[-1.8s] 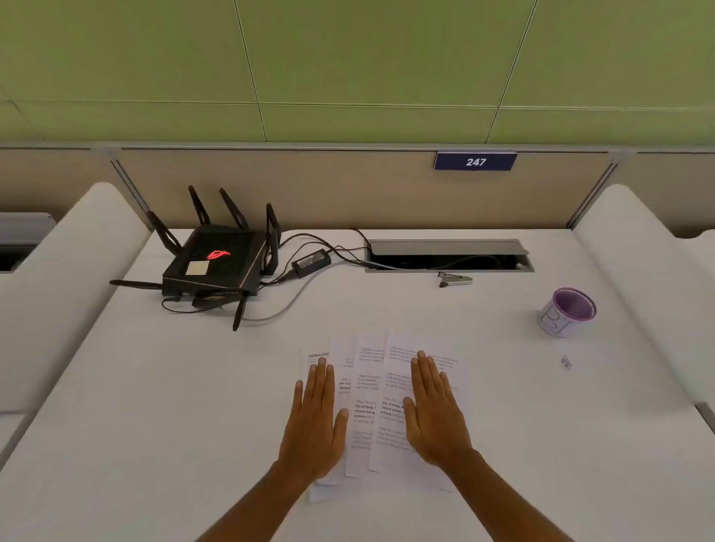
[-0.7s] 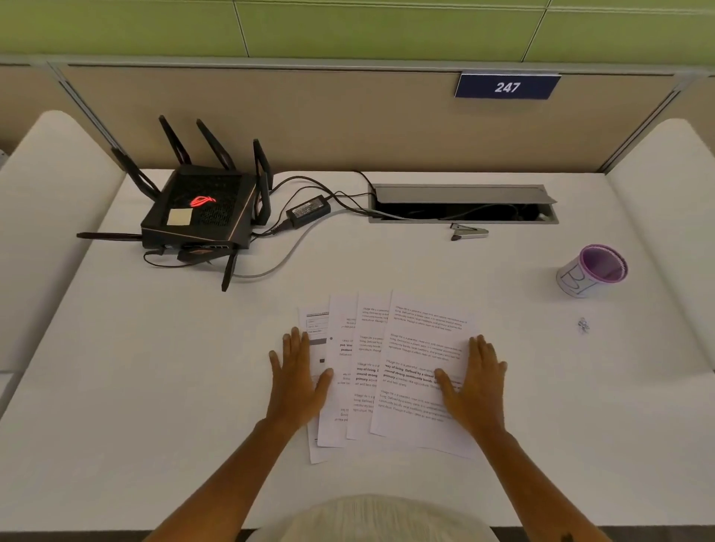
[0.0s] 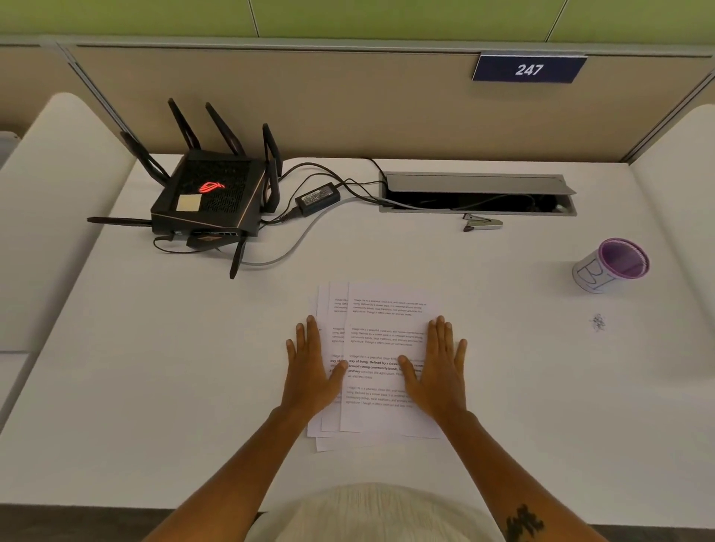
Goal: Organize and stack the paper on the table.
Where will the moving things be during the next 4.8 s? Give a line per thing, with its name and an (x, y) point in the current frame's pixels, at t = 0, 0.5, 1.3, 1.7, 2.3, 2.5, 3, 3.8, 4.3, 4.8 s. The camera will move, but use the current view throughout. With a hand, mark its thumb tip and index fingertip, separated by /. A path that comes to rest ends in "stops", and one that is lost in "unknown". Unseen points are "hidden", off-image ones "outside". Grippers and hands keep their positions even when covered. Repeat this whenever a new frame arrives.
stack of printed paper sheets: (375, 362) (364, 365) (367, 366) (373, 356) (379, 320) (385, 303) (376, 315) (362, 329) (324, 316) (365, 346)
left hand: (347, 358)/(310, 318) (348, 353)/(298, 310) (338, 354)/(294, 319) (336, 352)/(321, 326) (332, 322)/(325, 309) (331, 311)/(320, 293) (336, 325)/(306, 300) (325, 333)/(311, 323) (304, 343)/(281, 322) (272, 340)/(270, 325)
right hand: (405, 356)/(436, 323) (384, 360)/(412, 325) (380, 362)/(410, 324) (406, 341)/(419, 319) (416, 323)/(423, 307) (426, 307)/(436, 286) (410, 322)/(429, 297) (400, 329)/(406, 316) (395, 359)/(394, 339) (433, 341)/(431, 331)

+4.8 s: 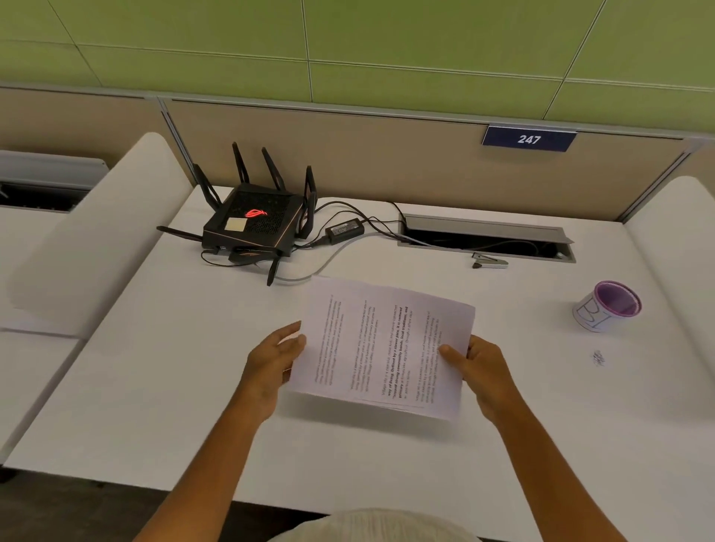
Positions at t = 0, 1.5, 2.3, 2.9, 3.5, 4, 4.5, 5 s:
stack of printed paper sheets: (382, 348) (371, 335) (388, 344) (396, 338) (400, 339) (382, 378) (399, 352) (407, 355)
left hand: (303, 334)/(301, 323) (326, 342)/(318, 337) (321, 352)/(318, 336) (361, 335)/(355, 321) (362, 345)/(360, 337) (361, 346)/(371, 343) (320, 343)/(263, 337) (326, 341)/(333, 336)
right hand: (443, 348)/(441, 341) (449, 348)/(441, 342) (431, 343)/(430, 331) (442, 345)/(438, 330) (433, 357)/(435, 340) (415, 344)/(408, 310) (452, 341)/(452, 338) (450, 389)/(456, 373)

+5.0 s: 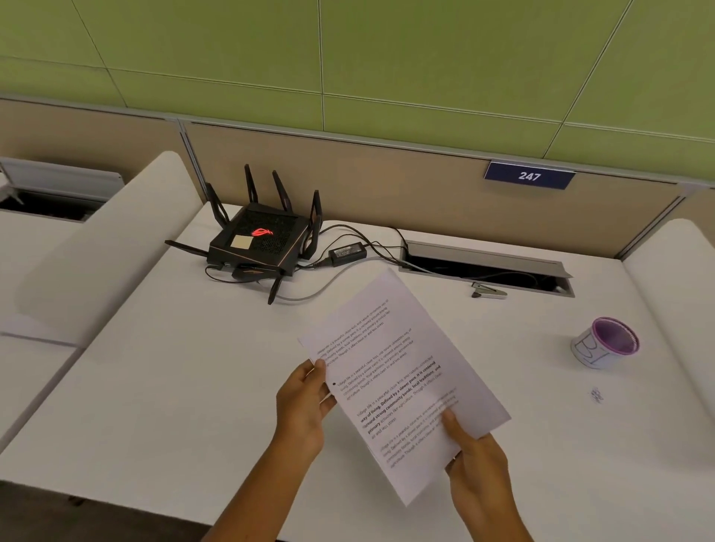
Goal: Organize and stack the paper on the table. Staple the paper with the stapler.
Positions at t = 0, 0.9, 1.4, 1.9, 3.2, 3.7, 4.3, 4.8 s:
stack of printed paper sheets: (402, 382) (395, 396) (401, 395) (393, 381) (389, 380) (390, 402) (387, 433) (382, 438)
small metal stapler: (488, 291) (488, 291) (488, 291) (488, 291) (471, 288) (421, 308) (403, 336) (398, 347)
left hand: (323, 363)/(330, 358) (342, 337)/(350, 337) (356, 335)/(363, 336) (359, 330)/(366, 332) (373, 324)/(378, 324) (377, 339)/(382, 340) (379, 361)/(383, 365) (379, 365)/(382, 368)
right hand: (444, 419)/(452, 403) (441, 417)/(447, 405) (431, 384)/(433, 376) (464, 340)/(458, 343) (458, 292)/(463, 286) (410, 320)/(403, 305) (395, 352)/(386, 333) (392, 365)/(384, 345)

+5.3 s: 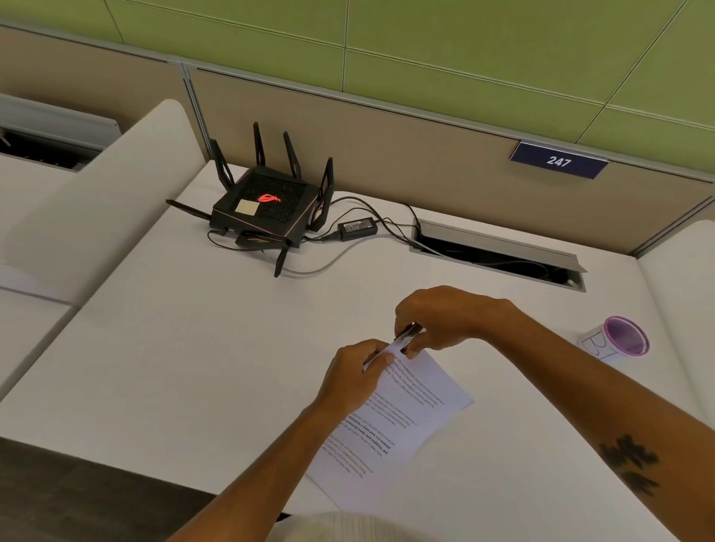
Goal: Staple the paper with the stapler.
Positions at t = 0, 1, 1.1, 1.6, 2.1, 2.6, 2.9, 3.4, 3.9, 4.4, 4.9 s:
stack of printed paper sheets: (385, 425) (392, 425) (393, 425) (387, 422) (391, 413) (401, 370) (403, 321) (409, 359) (417, 339) (418, 339) (391, 372)
small metal stapler: (408, 335) (409, 338) (409, 338) (413, 337) (438, 297) (431, 364) (415, 367) (461, 347) (488, 338) (478, 341) (481, 370)
left hand: (389, 350)/(390, 352) (415, 350)/(408, 353) (415, 350)/(410, 350) (407, 351)/(396, 329) (390, 337)/(388, 331) (392, 316)/(388, 301) (409, 312)/(395, 293) (430, 328)/(407, 295) (448, 370)/(423, 314) (426, 374)/(407, 311) (365, 356)/(376, 327)
right hand: (404, 352)/(399, 336) (411, 341)/(409, 341) (408, 342)/(408, 341) (412, 356)/(400, 332) (425, 314)/(423, 286) (396, 357)/(411, 333) (385, 363)/(401, 318) (436, 322)/(432, 314) (454, 318)/(448, 320) (439, 321)/(436, 324) (453, 352)/(460, 345)

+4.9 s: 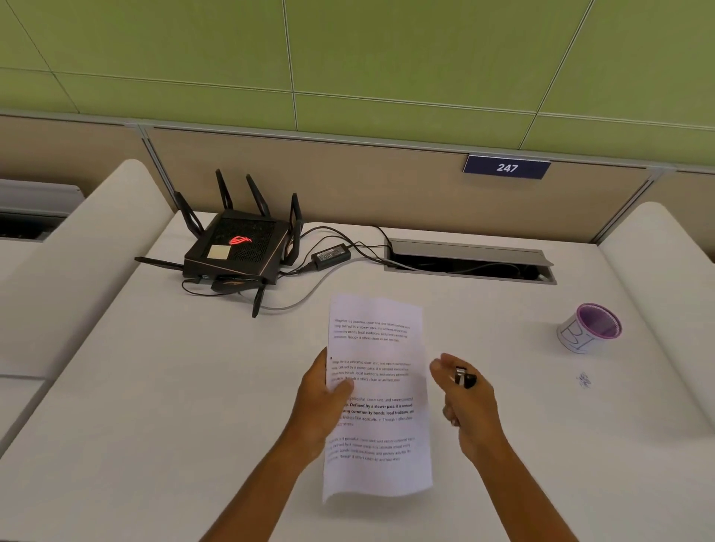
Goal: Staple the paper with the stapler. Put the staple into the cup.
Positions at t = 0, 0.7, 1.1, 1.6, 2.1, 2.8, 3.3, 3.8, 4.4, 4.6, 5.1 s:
stack of printed paper sheets: (378, 396) (383, 361) (385, 326) (383, 318) stops
small metal stapler: (463, 379) (453, 371) (445, 332) (438, 317) (433, 319) (456, 317) (467, 287) (466, 282) (473, 284) stops
left hand: (349, 383)/(355, 352) (349, 353)/(345, 335) (350, 328)/(344, 309) (353, 317)/(342, 299) (351, 320)/(340, 303) (363, 347)/(349, 318) (370, 359)/(359, 331) (374, 351)/(364, 328) (376, 338)/(358, 312) (381, 341)/(362, 314) (416, 374)/(400, 339)
right hand: (435, 365)/(441, 357) (430, 365)/(432, 361) (426, 331)/(427, 329) (419, 317)/(425, 315) (414, 319)/(422, 318) (448, 321)/(451, 316) (469, 297)/(466, 282) (472, 290)/(464, 275) (452, 308)/(465, 288) (451, 329)/(463, 306) (493, 360)/(507, 336)

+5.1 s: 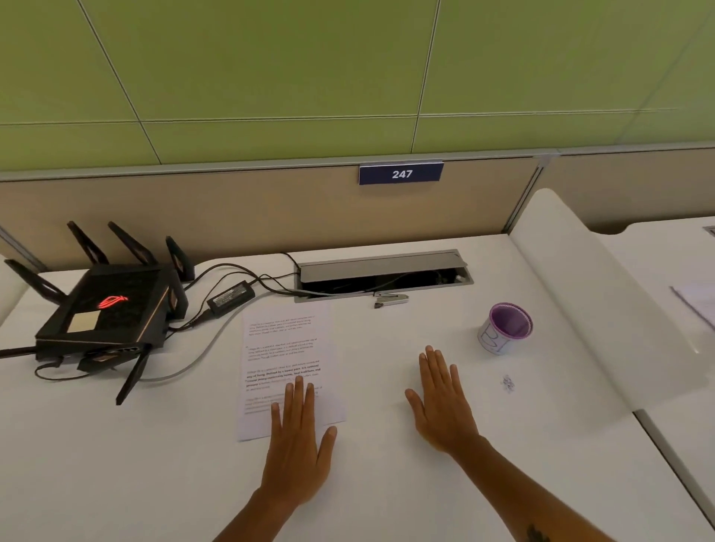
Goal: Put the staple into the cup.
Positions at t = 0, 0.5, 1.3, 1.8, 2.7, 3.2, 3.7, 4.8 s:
small pile of loose staples: (507, 383) (507, 383) (507, 383) (507, 383) (507, 383) (496, 382) (494, 382) (523, 313)
left hand: (328, 425)/(308, 386) (411, 438)/(390, 395) (433, 431)/(411, 393) stops
right hand: (411, 388)/(424, 356) (497, 408)/(513, 378) (503, 396)/(511, 368) (513, 395)/(514, 366) (500, 396)/(497, 369) (512, 397)/(499, 390) (512, 402)/(498, 389) (523, 318)/(525, 309)

